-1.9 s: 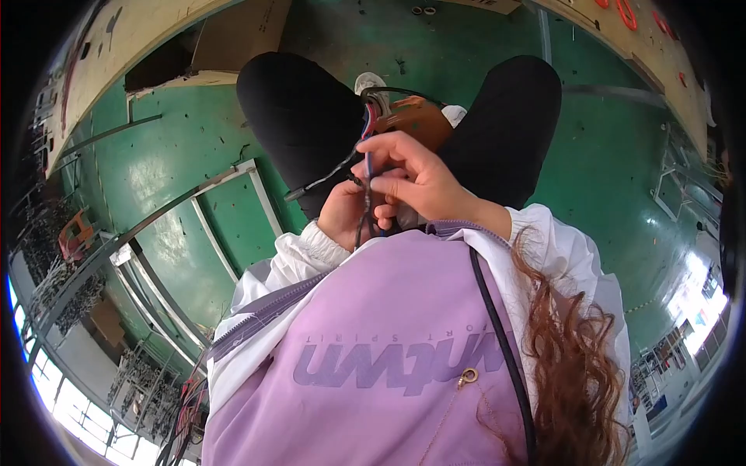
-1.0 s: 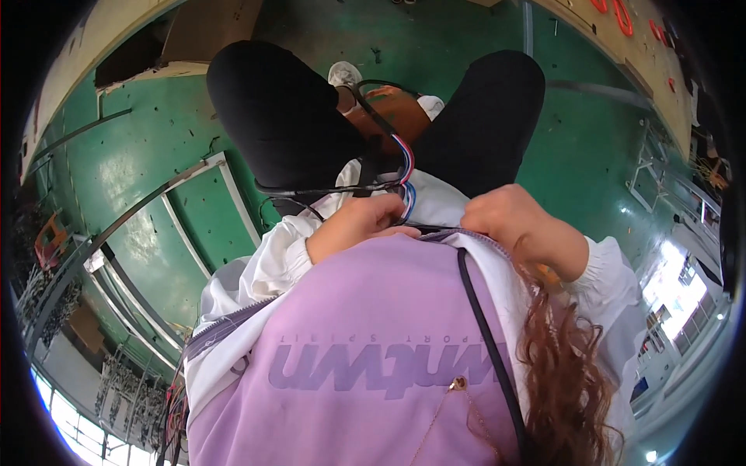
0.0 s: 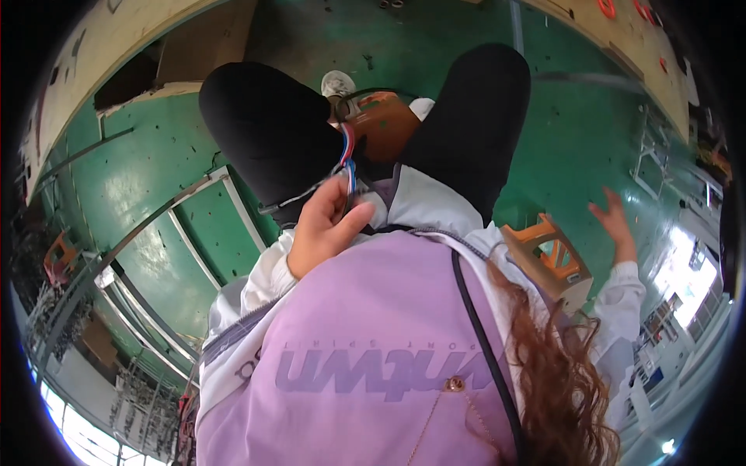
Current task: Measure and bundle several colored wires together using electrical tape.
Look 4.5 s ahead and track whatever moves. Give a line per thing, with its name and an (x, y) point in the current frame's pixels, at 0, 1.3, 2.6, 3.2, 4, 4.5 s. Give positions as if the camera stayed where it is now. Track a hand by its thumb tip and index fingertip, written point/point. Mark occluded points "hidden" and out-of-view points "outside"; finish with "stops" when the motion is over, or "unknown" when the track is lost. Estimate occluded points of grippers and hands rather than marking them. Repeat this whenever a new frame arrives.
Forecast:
black-sleeved colored wire harness: (349, 163) (352, 236) (352, 124) (357, 105) (333, 116) (340, 120)
left hand: (370, 209)/(357, 209) (307, 251)/(273, 238) (366, 154)/(358, 158) (351, 139)/(352, 137) outside (237, 464)/outside
right hand: (596, 202)/(603, 188) (393, 256)/(429, 228) (391, 116)/(380, 138) (411, 26)/(394, 24) (406, 41)/(396, 39) (416, 51)/(407, 51)

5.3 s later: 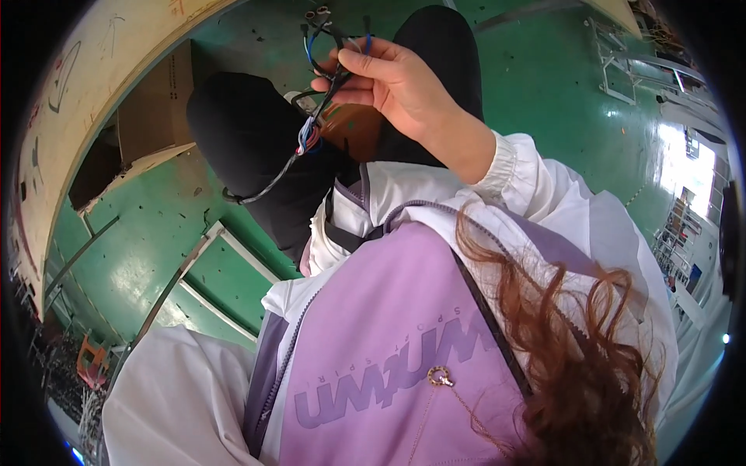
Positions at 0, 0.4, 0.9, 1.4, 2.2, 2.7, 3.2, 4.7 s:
black-sleeved colored wire harness: (308, 134) (329, 145) (326, 152) (286, 143) (266, 167) (273, 151) (273, 146) (253, 158)
steel ruler: hidden hidden hidden outside (268, 148) (252, 148) (249, 147) hidden
left hand: (145, 397)/(165, 428) (131, 382)/(145, 397) (233, 197)/(239, 203) (216, 200)/(217, 195) (223, 196)/(217, 183) (216, 197)/(211, 194) (213, 197)/(210, 196) (270, 175)/(258, 175)
right hand: (347, 54)/(334, 54) (384, 73)/(370, 81) outside outside (369, 86)/(381, 79) (338, 85)/(347, 78) (332, 86)/(342, 78) (260, 149)/(257, 152)

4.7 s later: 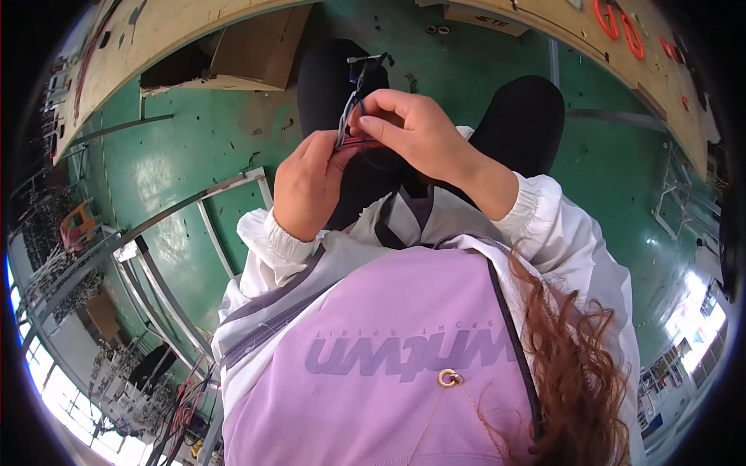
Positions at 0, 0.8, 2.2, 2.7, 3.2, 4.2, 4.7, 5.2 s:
black-sleeved colored wire harness: (347, 130) (373, 144) (304, 151) (321, 140) (401, 187) (321, 173) (318, 175) (399, 182)
left hand: (354, 152)/(344, 146) (362, 161)/(351, 162) (183, 214)/(198, 226) (131, 278)/(142, 280) (102, 220)/(115, 228) (131, 195)/(139, 196) (138, 202)/(147, 215) (123, 215)/(132, 215)
right hand: (359, 127)/(353, 128) (362, 124)/(370, 133) (403, 115)/(396, 118) (482, 77)/(481, 79) (578, 176)/(570, 167) (591, 201)/(593, 191) (613, 198)/(612, 193) (589, 188)/(593, 184)

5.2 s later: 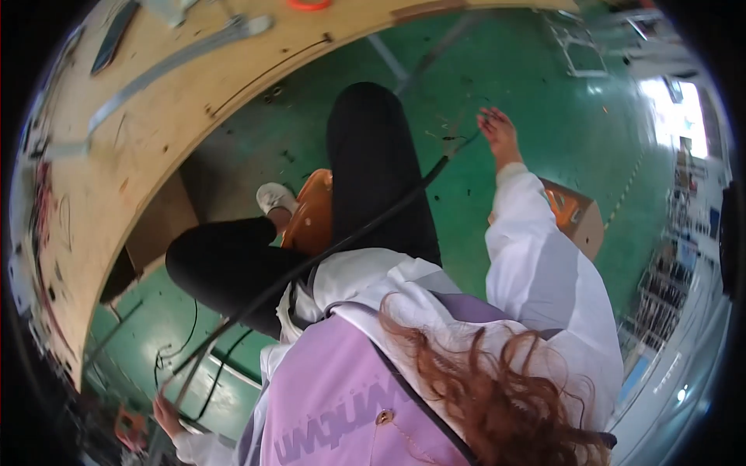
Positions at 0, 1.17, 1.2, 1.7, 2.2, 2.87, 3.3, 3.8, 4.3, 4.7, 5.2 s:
black-sleeved colored wire harness: (305, 266) (280, 264) (270, 267) (268, 263) (293, 254) (325, 243) (295, 251) (317, 232) (333, 230) (337, 230) (334, 221)
left hand: (154, 398)/(160, 394) (144, 399)/(151, 398) (139, 398)/(148, 400) (161, 357)/(160, 359) (296, 262)/(285, 261) (320, 255)/(311, 256) (284, 265)/(271, 254) (317, 240)/(310, 239) (330, 242)/(324, 239) (330, 245)/(322, 241) (330, 237)/(316, 233)
right hand: (490, 118)/(491, 111) (408, 108)/(402, 104) (373, 128)/(365, 121) (426, 165)/(433, 175) (310, 266)/(298, 248) (338, 236)/(341, 232) (323, 241)/(324, 230) (323, 224)/(322, 213) (320, 207)/(311, 211) (341, 235)/(341, 225) (328, 211)/(341, 215)

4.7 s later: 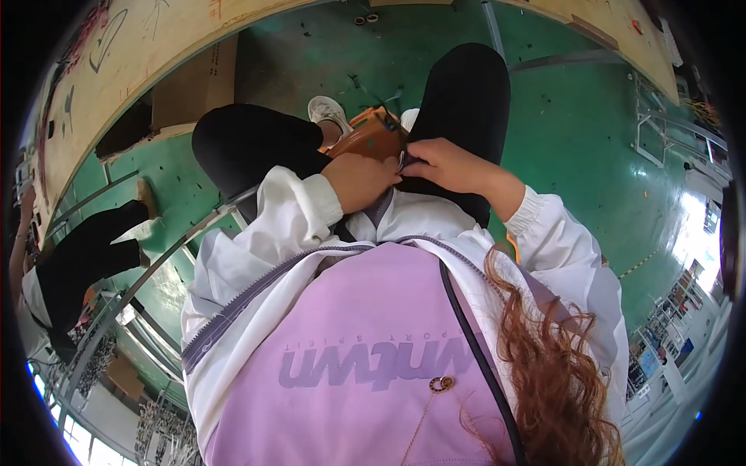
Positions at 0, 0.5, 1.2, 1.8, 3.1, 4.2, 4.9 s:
black-sleeved colored wire harness: (402, 165) (409, 154) (403, 149) (383, 140) (340, 147) (345, 146) (365, 139)
steel ruler: outside outside outside outside outside (394, 128) (383, 127)
left hand: (387, 177)/(379, 169) (395, 168)/(383, 157) (395, 156)/(396, 166) (397, 186)/(396, 179) (343, 144)/(360, 140) (328, 128)/(374, 136) (329, 121)/(366, 122)
right hand: (406, 171)/(408, 162) (412, 141)/(420, 151) (415, 158)/(408, 145) (422, 142)/(429, 136) (447, 17)/(444, 15) (487, 148)/(484, 149) (441, 160)/(436, 150)

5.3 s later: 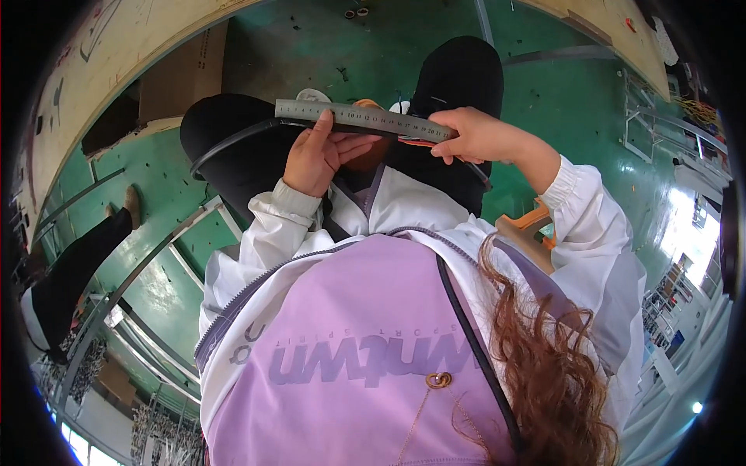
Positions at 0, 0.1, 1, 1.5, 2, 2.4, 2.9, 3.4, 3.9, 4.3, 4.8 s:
black-sleeved colored wire harness: (361, 132) (357, 131) (341, 145) (336, 136) (330, 142) (325, 137) (364, 143) (383, 138) (396, 144) (399, 136) (396, 135)
steel ruler: (375, 119) (371, 119) (378, 129) (368, 121) (356, 126) (360, 122) (375, 128) (400, 127) (557, 89) outside outside
left hand: (321, 112)/(354, 114) (321, 112)/(353, 114) (244, 126)/(264, 138) (238, 105)/(254, 122) (219, 117)/(241, 133) (236, 120)/(264, 144) (383, 139)/(376, 114) (389, 141)/(384, 127) (383, 145)/(379, 139) (387, 141)/(382, 134) (390, 140)/(384, 134)
right hand: (437, 153)/(432, 147) (439, 152)/(432, 145) (453, 153)/(442, 144) (437, 145)/(428, 137) (427, 143)/(420, 134) (431, 136)/(423, 129) (433, 140)/(421, 132) (432, 143)/(413, 134) (603, 141)/(610, 145) (587, 20)/(593, 25) unknown

